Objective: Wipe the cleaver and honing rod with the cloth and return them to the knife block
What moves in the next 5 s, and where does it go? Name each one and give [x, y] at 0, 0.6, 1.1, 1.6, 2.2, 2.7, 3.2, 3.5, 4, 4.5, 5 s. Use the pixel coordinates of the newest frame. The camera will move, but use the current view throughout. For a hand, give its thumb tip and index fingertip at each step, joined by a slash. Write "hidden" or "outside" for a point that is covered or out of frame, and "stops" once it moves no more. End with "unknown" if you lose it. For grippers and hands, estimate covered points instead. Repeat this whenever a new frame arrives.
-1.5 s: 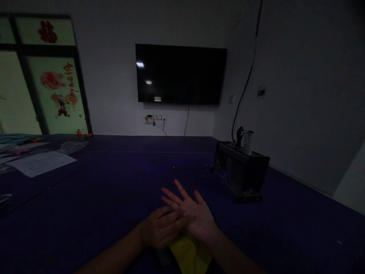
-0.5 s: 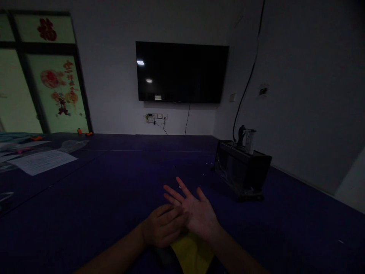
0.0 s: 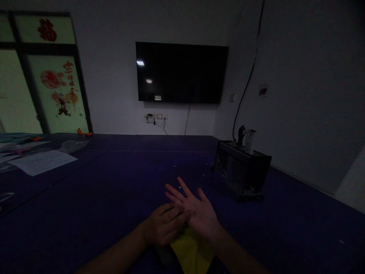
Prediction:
left hand: [177, 227]/[188, 219] [182, 225]/[192, 220] [178, 215]/[181, 213] [182, 226]/[185, 211] [185, 228]/[192, 213] [190, 230]/[198, 215] [185, 226]/[192, 217] [181, 224]/[188, 217] [186, 225]/[192, 211] [185, 223]/[192, 210] [184, 219]/[193, 208]
right hand: [196, 184]/[178, 179] [195, 185]/[176, 180] [209, 178]/[190, 168] [212, 176]/[192, 166] [209, 176]/[189, 168] [205, 178]/[184, 171] [210, 176]/[188, 167] [210, 175]/[190, 166] [206, 177]/[185, 169] [203, 179]/[186, 171] [200, 182]/[182, 174]

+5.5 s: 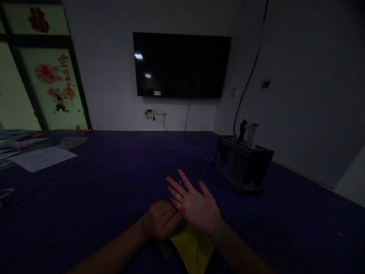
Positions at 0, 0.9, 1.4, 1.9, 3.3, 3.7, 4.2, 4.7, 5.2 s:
left hand: [180, 218]/[186, 213] [181, 220]/[188, 213] [179, 219]/[188, 211] [182, 217]/[191, 205] [180, 219]/[188, 210] [179, 219]/[183, 215] [182, 212]/[181, 217] [173, 193]/[186, 205] [182, 211]/[173, 215]
right hand: [196, 179]/[179, 171] [196, 179]/[179, 172] [196, 181]/[180, 171] [195, 180]/[179, 172] [196, 180]/[178, 171] [197, 180]/[180, 171] [205, 175]/[187, 165] [209, 174]/[190, 164] [208, 174]/[189, 164]

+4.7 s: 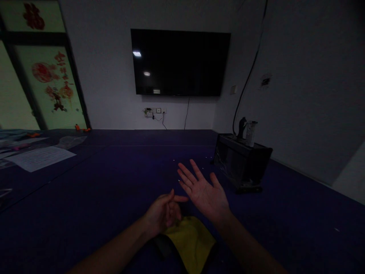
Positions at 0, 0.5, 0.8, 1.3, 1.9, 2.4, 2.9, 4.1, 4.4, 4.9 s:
left hand: [175, 189]/[188, 201] [184, 207]/[175, 211] [186, 196]/[189, 222] [195, 212]/[191, 217] [195, 213]/[192, 227] [190, 202]/[193, 229] [189, 203]/[195, 222] [187, 201]/[195, 222] [188, 202]/[196, 224] [188, 201]/[191, 226]
right hand: [210, 170]/[191, 160] [210, 170]/[191, 160] [204, 171]/[182, 165] [203, 172]/[184, 166] [201, 172]/[180, 167] [199, 173]/[179, 169] [201, 173]/[181, 167] [201, 175]/[183, 167] [201, 174]/[183, 167] [199, 175]/[178, 169]

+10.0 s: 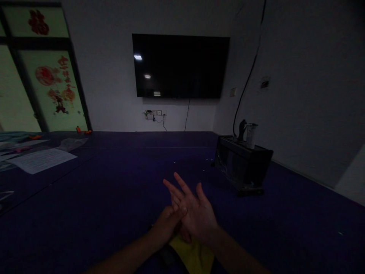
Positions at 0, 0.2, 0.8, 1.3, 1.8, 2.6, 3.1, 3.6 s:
left hand: [184, 206]/[191, 235] [184, 207]/[194, 233] [185, 208]/[194, 231] [185, 208]/[190, 236] [186, 209]/[195, 233] [185, 207]/[190, 236] [190, 218]/[194, 228] [188, 212]/[194, 232]
right hand: [197, 180]/[175, 174] [197, 179]/[179, 173] [198, 183]/[182, 173] [195, 181]/[175, 174] [196, 180]/[180, 172] [199, 180]/[175, 174] [201, 178]/[183, 169] [201, 177]/[182, 169]

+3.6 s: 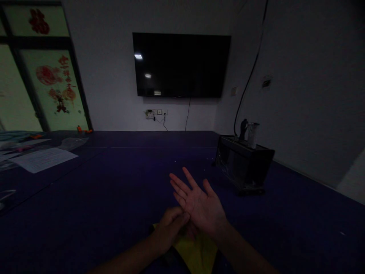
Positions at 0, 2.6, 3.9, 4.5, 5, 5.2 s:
black knife block with cleaver and honing rod: [245, 162] [250, 162] [244, 162] [221, 159] [210, 158] [210, 156]
left hand: [190, 211]/[195, 231] [181, 238]/[184, 233] [195, 167]/[194, 163] [209, 173]/[202, 158] [213, 172]/[200, 154] [221, 168]/[198, 149]
right hand: [203, 176]/[184, 168] [248, 165]/[282, 165] [239, 166]/[270, 164] [215, 166]/[244, 160] [210, 170]/[225, 160] [217, 171]/[223, 161]

